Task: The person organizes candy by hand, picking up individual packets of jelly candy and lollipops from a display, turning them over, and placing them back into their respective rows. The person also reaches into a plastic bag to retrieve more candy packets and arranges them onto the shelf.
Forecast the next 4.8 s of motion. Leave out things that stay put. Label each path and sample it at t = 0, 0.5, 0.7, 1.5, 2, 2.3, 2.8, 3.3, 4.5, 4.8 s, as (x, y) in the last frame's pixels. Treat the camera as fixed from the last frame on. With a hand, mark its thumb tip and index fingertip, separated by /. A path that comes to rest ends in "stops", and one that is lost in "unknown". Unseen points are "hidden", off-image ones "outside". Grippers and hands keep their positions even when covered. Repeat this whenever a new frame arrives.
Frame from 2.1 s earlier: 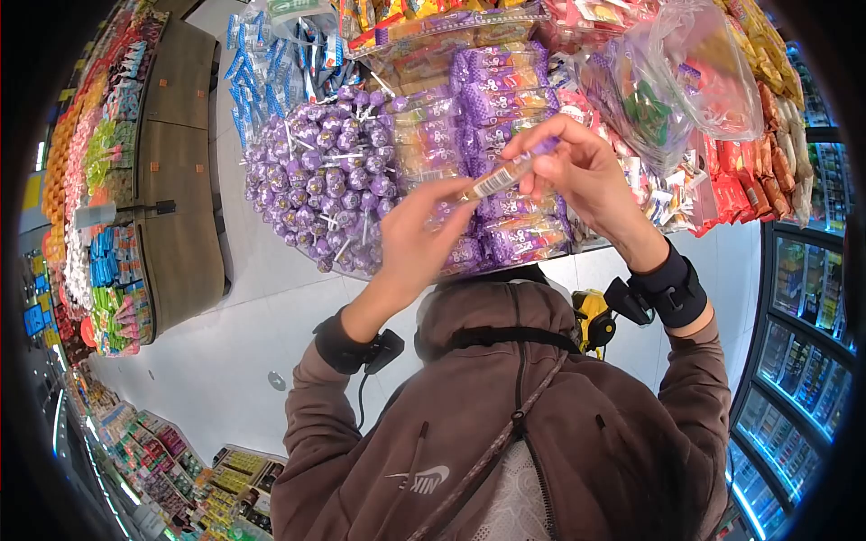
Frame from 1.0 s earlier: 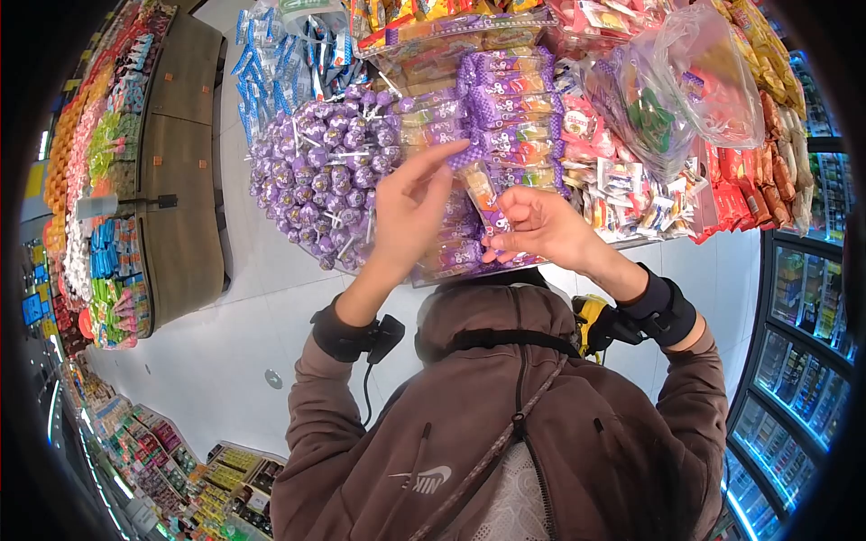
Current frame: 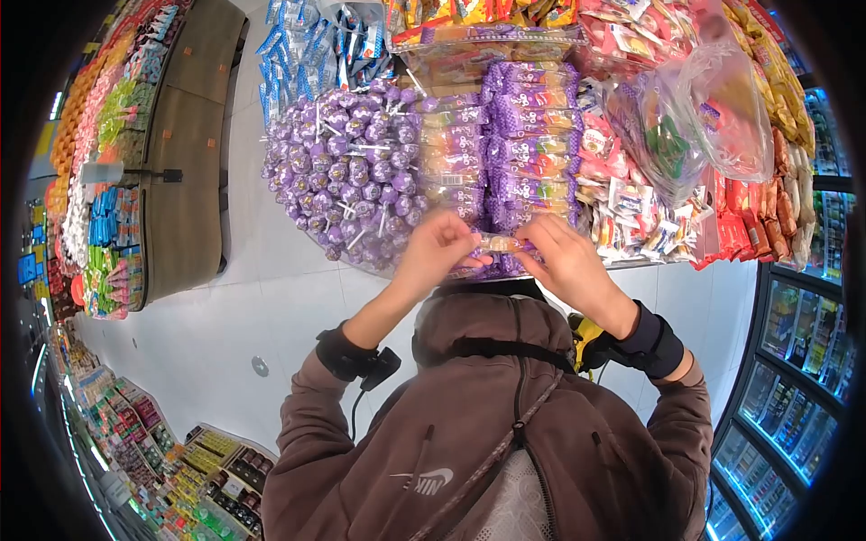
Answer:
purple packet of pale orange jelly candy: (497, 245) (469, 200) (448, 167) (437, 157) (451, 157) (451, 157) hidden hidden hidden hidden
purple packet of yellow jelly candy: hidden hidden hidden hidden hidden hidden hidden hidden (743, 96) (562, 166)
left hand: (475, 236)/(469, 240) (449, 235)/(450, 237) (453, 246)/(453, 239) (452, 252)/(453, 245) (458, 246)/(459, 236) (463, 244)/(465, 226) (463, 187)/(470, 172) (463, 222)/(475, 210) (478, 180)/(481, 153) (490, 176)/(511, 167)
right hand: (524, 256)/(527, 239) (499, 212)/(500, 204) (473, 186)/(465, 172) (453, 176)/(441, 164) (667, 42)/(664, 26) (719, 118)/(714, 105) (699, 111)/(692, 97) (681, 119)/(679, 112) (799, 120)/(799, 106) (604, 141)/(604, 135)

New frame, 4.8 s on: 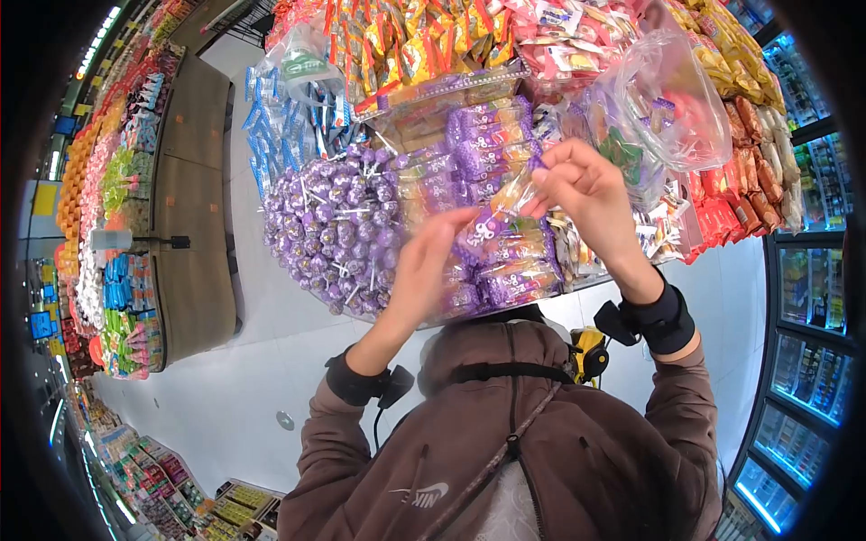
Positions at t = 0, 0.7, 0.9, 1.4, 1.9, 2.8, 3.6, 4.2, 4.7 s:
purple packet of yellow jelly candy: (505, 206) (500, 223) (501, 227) (491, 229) (487, 234) (466, 231) (413, 251) (410, 241) (425, 245)
left hand: (446, 226)/(468, 213) (475, 266)/(476, 255) (480, 272)/(481, 261) (471, 273)/(471, 258) (468, 276)/(470, 263) (489, 281)/(477, 249) (393, 289)/(400, 264) stops
right hand: (539, 173)/(539, 167) (522, 188)/(520, 191) (518, 192)/(518, 195) (514, 190)/(512, 193) (507, 196)/(506, 198) (476, 251)/(480, 227) (430, 265)/(429, 259) (427, 259)/(421, 251) (450, 198)/(448, 186)

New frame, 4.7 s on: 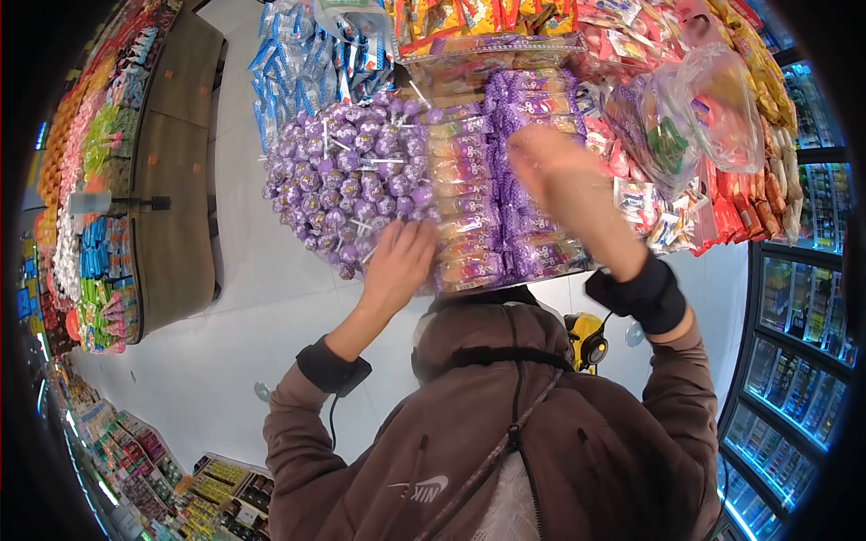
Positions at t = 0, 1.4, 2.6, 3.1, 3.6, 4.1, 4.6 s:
purple packet of orange jelly candy: hidden (725, 117) (525, 180) (517, 218) (515, 225) (513, 229) (507, 224)
left hand: (418, 256)/(431, 226) (496, 227)/(505, 202) (504, 188)/(505, 179) (522, 176)/(517, 170) (521, 184)/(513, 182) (520, 187)/(514, 186) (506, 186)/(503, 186)
right hand: (519, 156)/(518, 144) (754, 123)/(766, 106) (574, 169)/(563, 163) (521, 261)/(500, 237) (517, 270)/(506, 261) stops

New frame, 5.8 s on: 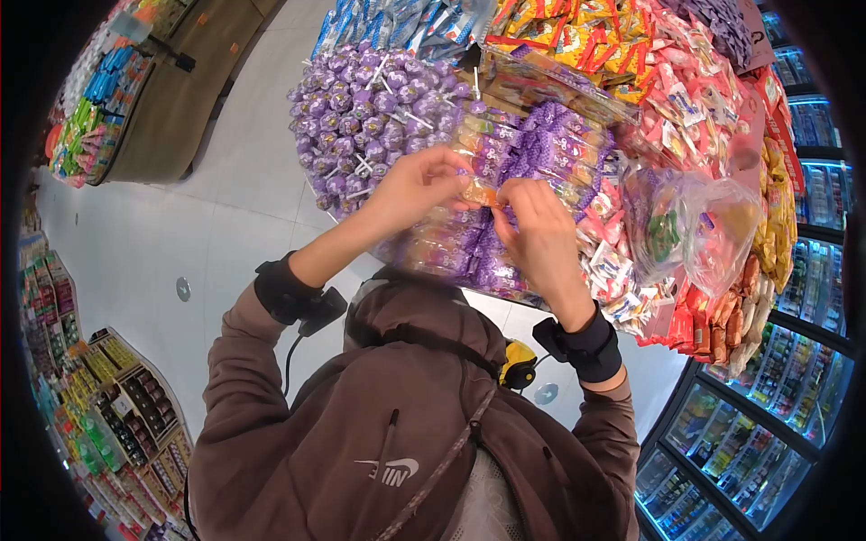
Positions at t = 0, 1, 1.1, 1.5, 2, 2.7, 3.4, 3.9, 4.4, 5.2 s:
purple packet of orange jelly candy: (480, 195) (447, 192) (446, 193) (444, 191) (460, 197) hidden hidden hidden hidden hidden
left hand: (464, 177)/(469, 174) (409, 221)/(423, 198) (409, 221)/(423, 197) (406, 219)/(424, 195) (415, 218)/(429, 197) (451, 226)/(479, 197) (451, 228)/(470, 201) unknown
right hand: (503, 209)/(508, 197) (472, 204)/(469, 198) (470, 203)/(464, 197) (462, 204)/(456, 194) (571, 175)/(569, 151) (691, 226)/(690, 213) (690, 222)/(689, 210) (690, 211)/(696, 198) (693, 226)/(696, 226) (689, 225)/(687, 229)

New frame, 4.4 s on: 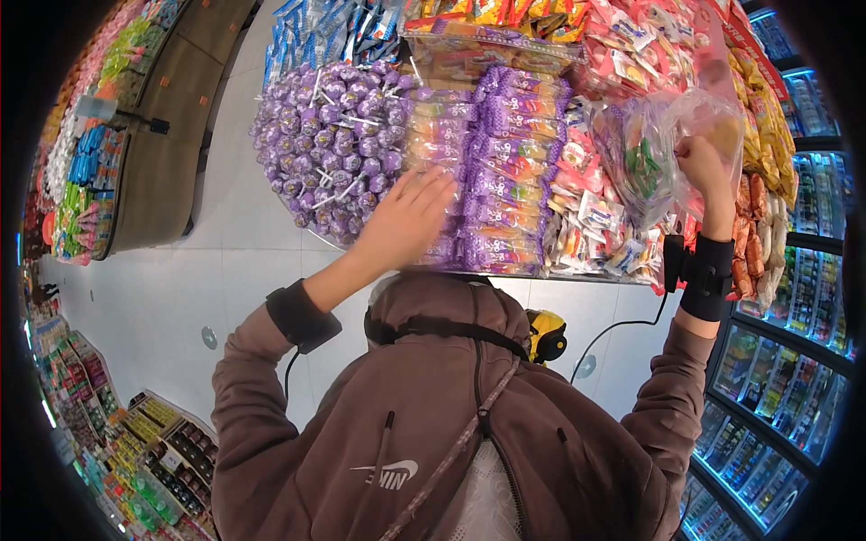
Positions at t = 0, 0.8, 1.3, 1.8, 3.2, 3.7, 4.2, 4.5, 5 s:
purple packet of green jelly candy: hidden (624, 150) (580, 153) (482, 187) (424, 202) (432, 200) (423, 196) (406, 210) (403, 207)
left hand: (437, 218)/(453, 186) (542, 179)/(552, 148) (529, 180)/(539, 169) (452, 204)/(469, 175) (390, 194)/(395, 191) (395, 195)/(399, 191) (378, 173)/(388, 167) (347, 174)/(358, 168) (348, 177)/(359, 173)
right hand: (678, 153)/(682, 152) (653, 140)/(653, 145) (612, 143)/(605, 151) (517, 198)/(515, 180) (460, 227)/(454, 203) (461, 219)/(460, 198) (454, 215)/(451, 199) (423, 240)/(413, 230) (414, 233)/(414, 219)

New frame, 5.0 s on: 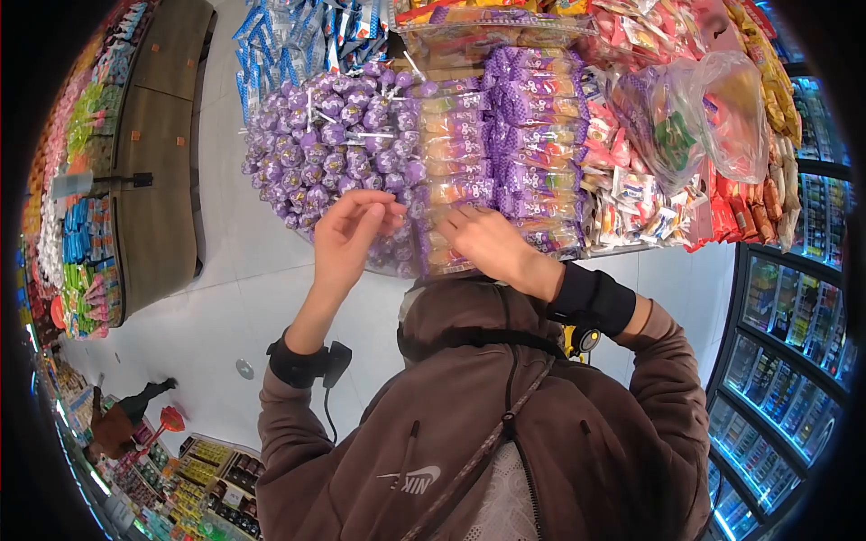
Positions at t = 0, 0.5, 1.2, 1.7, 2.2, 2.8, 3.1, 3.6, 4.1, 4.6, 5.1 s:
purple packet of green jelly candy: (440, 222) (479, 215) hidden hidden hidden hidden hidden hidden hidden hidden hidden
purple packet of green jelly candy: hidden hidden hidden (705, 97) (657, 177) (599, 179) (596, 195) (569, 216) (500, 226) (483, 242) (497, 233)
left hand: (378, 207)/(388, 198) (423, 202)/(435, 192) (505, 185)/(510, 176) (530, 187)/(533, 177) (596, 163)/(599, 162) (588, 174)/(582, 160) (604, 165)/(595, 174) (569, 186)/(564, 198) (497, 192)/(492, 195) (467, 215)/(468, 205) (457, 231)/(456, 223)
right hand: (454, 244)/(451, 229) (583, 150)/(584, 136) (691, 106)/(693, 91) (702, 102)/(706, 92) (681, 196)/(697, 175) (619, 205)/(618, 179) (594, 234)/(590, 210) (576, 265)/(569, 231) (507, 278)/(498, 248) (505, 283)/(495, 248) (538, 231)/(531, 222)

